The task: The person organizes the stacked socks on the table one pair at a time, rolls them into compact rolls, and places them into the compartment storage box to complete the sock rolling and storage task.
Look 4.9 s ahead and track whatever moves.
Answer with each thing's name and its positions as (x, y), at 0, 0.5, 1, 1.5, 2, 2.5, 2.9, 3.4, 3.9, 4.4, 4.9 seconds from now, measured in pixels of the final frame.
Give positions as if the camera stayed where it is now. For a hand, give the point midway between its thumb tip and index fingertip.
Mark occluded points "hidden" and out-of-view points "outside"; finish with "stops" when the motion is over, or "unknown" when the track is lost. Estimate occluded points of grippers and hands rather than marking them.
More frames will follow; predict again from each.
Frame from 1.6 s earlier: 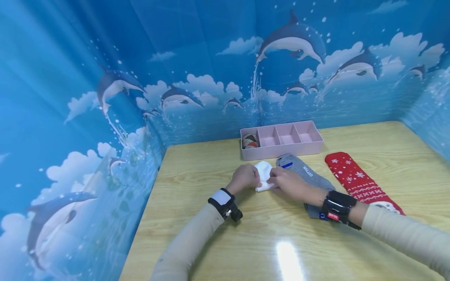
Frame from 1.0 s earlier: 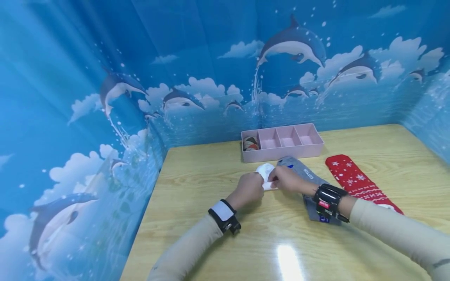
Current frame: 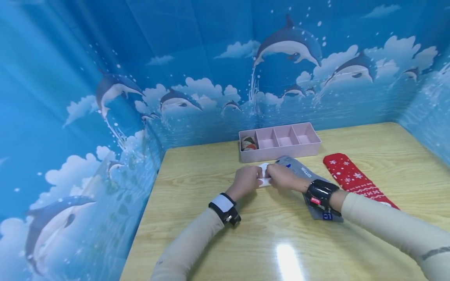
left hand: (260, 180) (258, 183) (257, 178) (257, 177) (257, 178) (255, 178) (257, 173) (258, 176) (257, 171) (255, 175) (258, 175)
right hand: (270, 181) (269, 178) (270, 181) (266, 175) (269, 172) (267, 176) (265, 178) (264, 170) (265, 172) (262, 177) (261, 177)

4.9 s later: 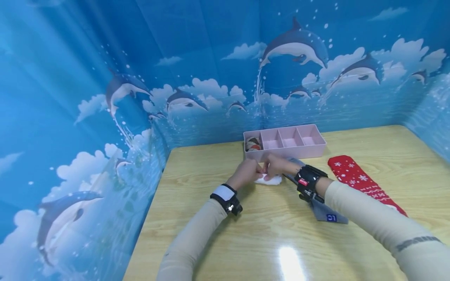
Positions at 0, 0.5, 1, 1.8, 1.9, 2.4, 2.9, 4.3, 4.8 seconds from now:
white pair of socks: (267, 180) (265, 182) (271, 184) (272, 140) (272, 141) (266, 145) stops
gray pair of socks: (320, 208) (320, 208) (320, 208) (320, 208) (320, 208) (320, 208) (320, 208) (314, 186) (313, 191)
left hand: (262, 176) (259, 160) (244, 144) (242, 146) (242, 146) (243, 146) (243, 147) (320, 227) (310, 228)
right hand: (265, 178) (263, 178) (272, 181) (269, 136) (268, 138) (266, 144) (270, 146) (327, 225) (319, 234)

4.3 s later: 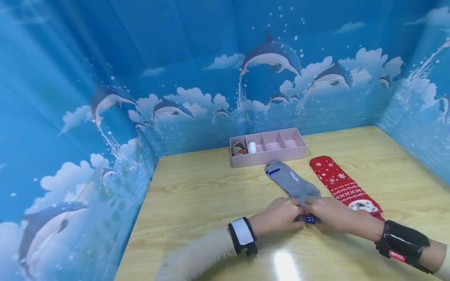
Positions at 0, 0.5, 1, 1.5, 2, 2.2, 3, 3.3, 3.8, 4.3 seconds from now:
gray pair of socks: (295, 184) (291, 188) (286, 187) (283, 184) stops
left hand: (302, 222) (293, 224) (296, 224) (290, 213) (291, 220) (292, 218) (294, 214) (292, 219) stops
right hand: (308, 220) (300, 229) (301, 225) (302, 216) (301, 220) (303, 221) (297, 209) (301, 214) (301, 220) (297, 215)

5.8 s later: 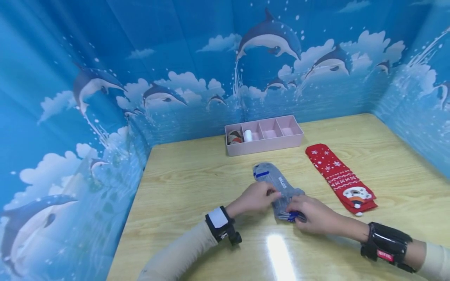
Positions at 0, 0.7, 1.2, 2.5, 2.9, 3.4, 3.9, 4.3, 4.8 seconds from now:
gray pair of socks: (283, 191) (280, 190) (282, 186) (275, 182) (273, 181) (271, 180) (270, 176) (271, 175) (272, 173)
left hand: (278, 197) (253, 165) (275, 186) (275, 209) (274, 199) (273, 200) (268, 197) (267, 194) (268, 184)
right hand: (290, 217) (290, 220) (286, 209) (285, 204) (282, 195) (281, 197) (276, 190) stops

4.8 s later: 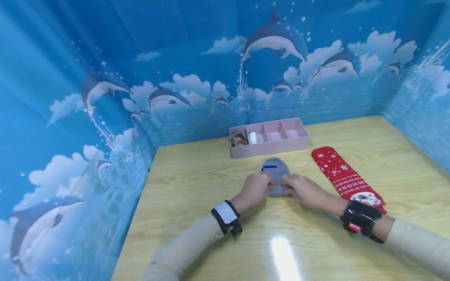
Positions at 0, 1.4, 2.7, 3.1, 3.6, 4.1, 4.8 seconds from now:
gray pair of socks: (277, 176) (277, 173) (276, 168) (277, 168) (274, 166) stops
left hand: (273, 187) (272, 176) (269, 167) (268, 174) (268, 170) (269, 162) (269, 166)
right hand: (282, 191) (281, 175) (280, 166) (281, 170) (281, 169) (279, 162) (274, 164)

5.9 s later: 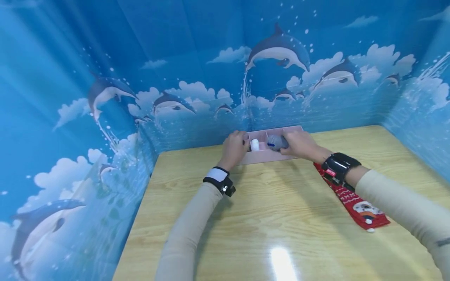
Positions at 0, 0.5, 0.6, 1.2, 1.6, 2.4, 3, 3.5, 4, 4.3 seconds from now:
left hand: (249, 139) (233, 149) (234, 149) (233, 149) (233, 149) (233, 149) (242, 151) (307, 190) (354, 228) (350, 229)
right hand: (280, 146) (280, 137) (279, 136) (274, 142) (279, 141) (289, 149) (347, 200) (363, 224) (358, 224) (354, 226)

